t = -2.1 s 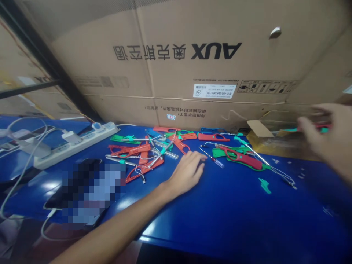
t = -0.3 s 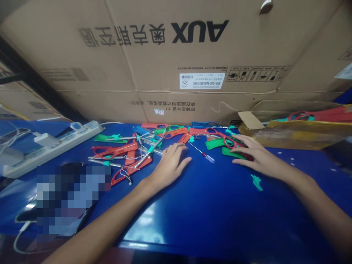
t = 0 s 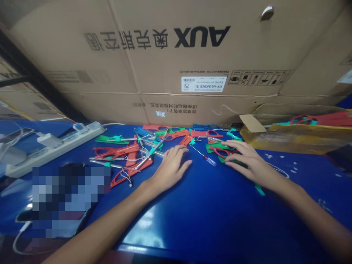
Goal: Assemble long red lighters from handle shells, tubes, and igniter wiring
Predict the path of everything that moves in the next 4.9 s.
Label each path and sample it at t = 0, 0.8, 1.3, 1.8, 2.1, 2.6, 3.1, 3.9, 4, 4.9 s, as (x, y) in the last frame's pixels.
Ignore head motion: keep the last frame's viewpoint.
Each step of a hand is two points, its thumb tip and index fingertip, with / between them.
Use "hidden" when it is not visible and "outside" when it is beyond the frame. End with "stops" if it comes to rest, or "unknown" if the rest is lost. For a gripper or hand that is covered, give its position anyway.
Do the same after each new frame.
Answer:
red lighter handle shell: (118, 152) (110, 152) (141, 138) (199, 191) (193, 190) (194, 185) (201, 182) stops
metal tube with green connector and igniter wires: hidden hidden hidden hidden hidden hidden hidden (235, 138) (235, 144) (247, 139)
left hand: (190, 161)/(190, 153) (142, 143)/(140, 143) (146, 143)/(145, 145) (211, 191)/(207, 188) (188, 159)/(182, 164) (195, 198)/(199, 174) (199, 178)/(200, 171) (192, 169)/(194, 162) (192, 168)/(194, 162) (191, 164)/(195, 162)
right hand: (226, 163)/(224, 165) (224, 161)/(217, 161) (216, 163)/(213, 158) (212, 185)/(204, 170) (222, 170)/(214, 152) (239, 152)/(235, 152) (225, 167)/(220, 149) (241, 147)/(231, 147) (242, 148)/(234, 150) (253, 142)/(243, 136)

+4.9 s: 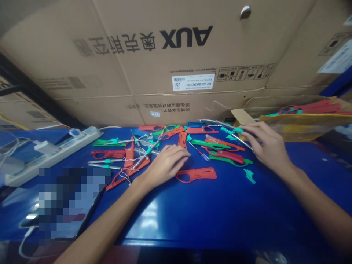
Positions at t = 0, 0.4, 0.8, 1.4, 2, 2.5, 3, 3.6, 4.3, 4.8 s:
metal tube with green connector and igniter wires: (238, 131) (211, 154) (208, 163) (185, 149) (190, 162) (187, 160) (179, 154) (164, 160) (171, 167) (170, 166)
left hand: (187, 159)/(191, 157) (196, 164)/(200, 156) (188, 161)/(200, 157) (194, 153)/(188, 146) (202, 169)/(198, 153) (191, 164)/(196, 160) (184, 156)/(187, 153) (177, 161)/(179, 161) (182, 165)/(183, 167) (183, 167)/(183, 168)
right hand: (244, 134)/(235, 129) (228, 162)/(213, 160) unknown

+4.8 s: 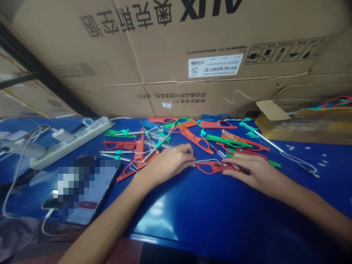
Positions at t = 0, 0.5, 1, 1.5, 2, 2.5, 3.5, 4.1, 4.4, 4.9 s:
red lighter handle shell: (215, 167) (216, 166) (217, 165) (214, 166) (217, 170) (219, 174) (225, 178) (226, 178) (226, 182) (229, 180)
left hand: (196, 164)/(195, 165) (195, 162)/(195, 163) (194, 162)/(195, 164) (192, 160)/(194, 162) (196, 163)/(198, 166) (200, 165)/(200, 167) (207, 171)/(206, 171) (209, 172)/(208, 174) stops
right hand: (225, 172)/(221, 164) (227, 165)/(225, 165) (228, 165)/(227, 166) (227, 170)/(224, 169) (229, 164)/(224, 162) (227, 172)/(224, 170) (234, 171)/(236, 176) (239, 171)/(238, 179) (233, 172)/(238, 178) (230, 175)/(228, 175)

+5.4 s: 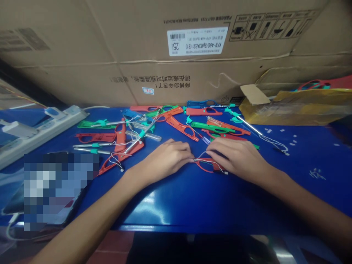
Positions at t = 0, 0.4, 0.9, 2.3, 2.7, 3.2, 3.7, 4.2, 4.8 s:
red lighter handle shell: (212, 165) (213, 165) (216, 165) (204, 156) (203, 155) stops
left hand: (195, 162)/(195, 161) (194, 162)/(194, 162) (198, 165)/(198, 159) (188, 156)/(186, 155) stops
right hand: (210, 153)/(210, 155) (214, 150)/(215, 150) (226, 174)/(242, 170) (213, 156)/(212, 157) (211, 157)/(208, 158) (211, 157)/(208, 158) (208, 157)/(210, 155) (213, 163)/(207, 158) (214, 161)/(198, 158)

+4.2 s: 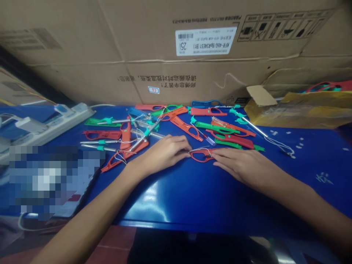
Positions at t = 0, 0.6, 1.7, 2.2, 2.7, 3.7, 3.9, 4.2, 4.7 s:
metal tube with green connector and igniter wires: (164, 138) (164, 138) (161, 150) (163, 149) (157, 149) stops
left hand: (190, 156)/(191, 154) (190, 156)/(191, 154) (200, 156)/(200, 158) (202, 158)/(203, 159) (199, 162)/(201, 147) (193, 160)/(194, 153) (194, 160)/(194, 152) (193, 159)/(196, 151) (195, 161)/(198, 154)
right hand: (217, 162)/(211, 157) (218, 161)/(201, 157) (220, 159)/(214, 164) (212, 161)/(215, 163) (214, 161)/(202, 151) (213, 162)/(200, 153) (213, 162)/(201, 153) (213, 161)/(201, 157) (211, 162)/(206, 157)

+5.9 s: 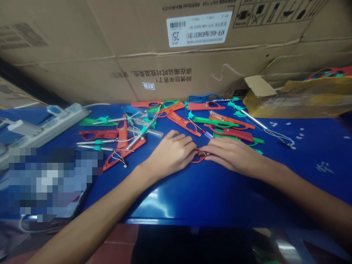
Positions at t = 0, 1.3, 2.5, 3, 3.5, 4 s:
metal tube with green connector and igniter wires: hidden hidden hidden (163, 166) (172, 151) hidden
left hand: (197, 151)/(193, 151) (193, 152)/(195, 152) (193, 152)/(194, 154) (189, 152)/(190, 147) (186, 152)/(189, 152) (191, 150)/(190, 149)

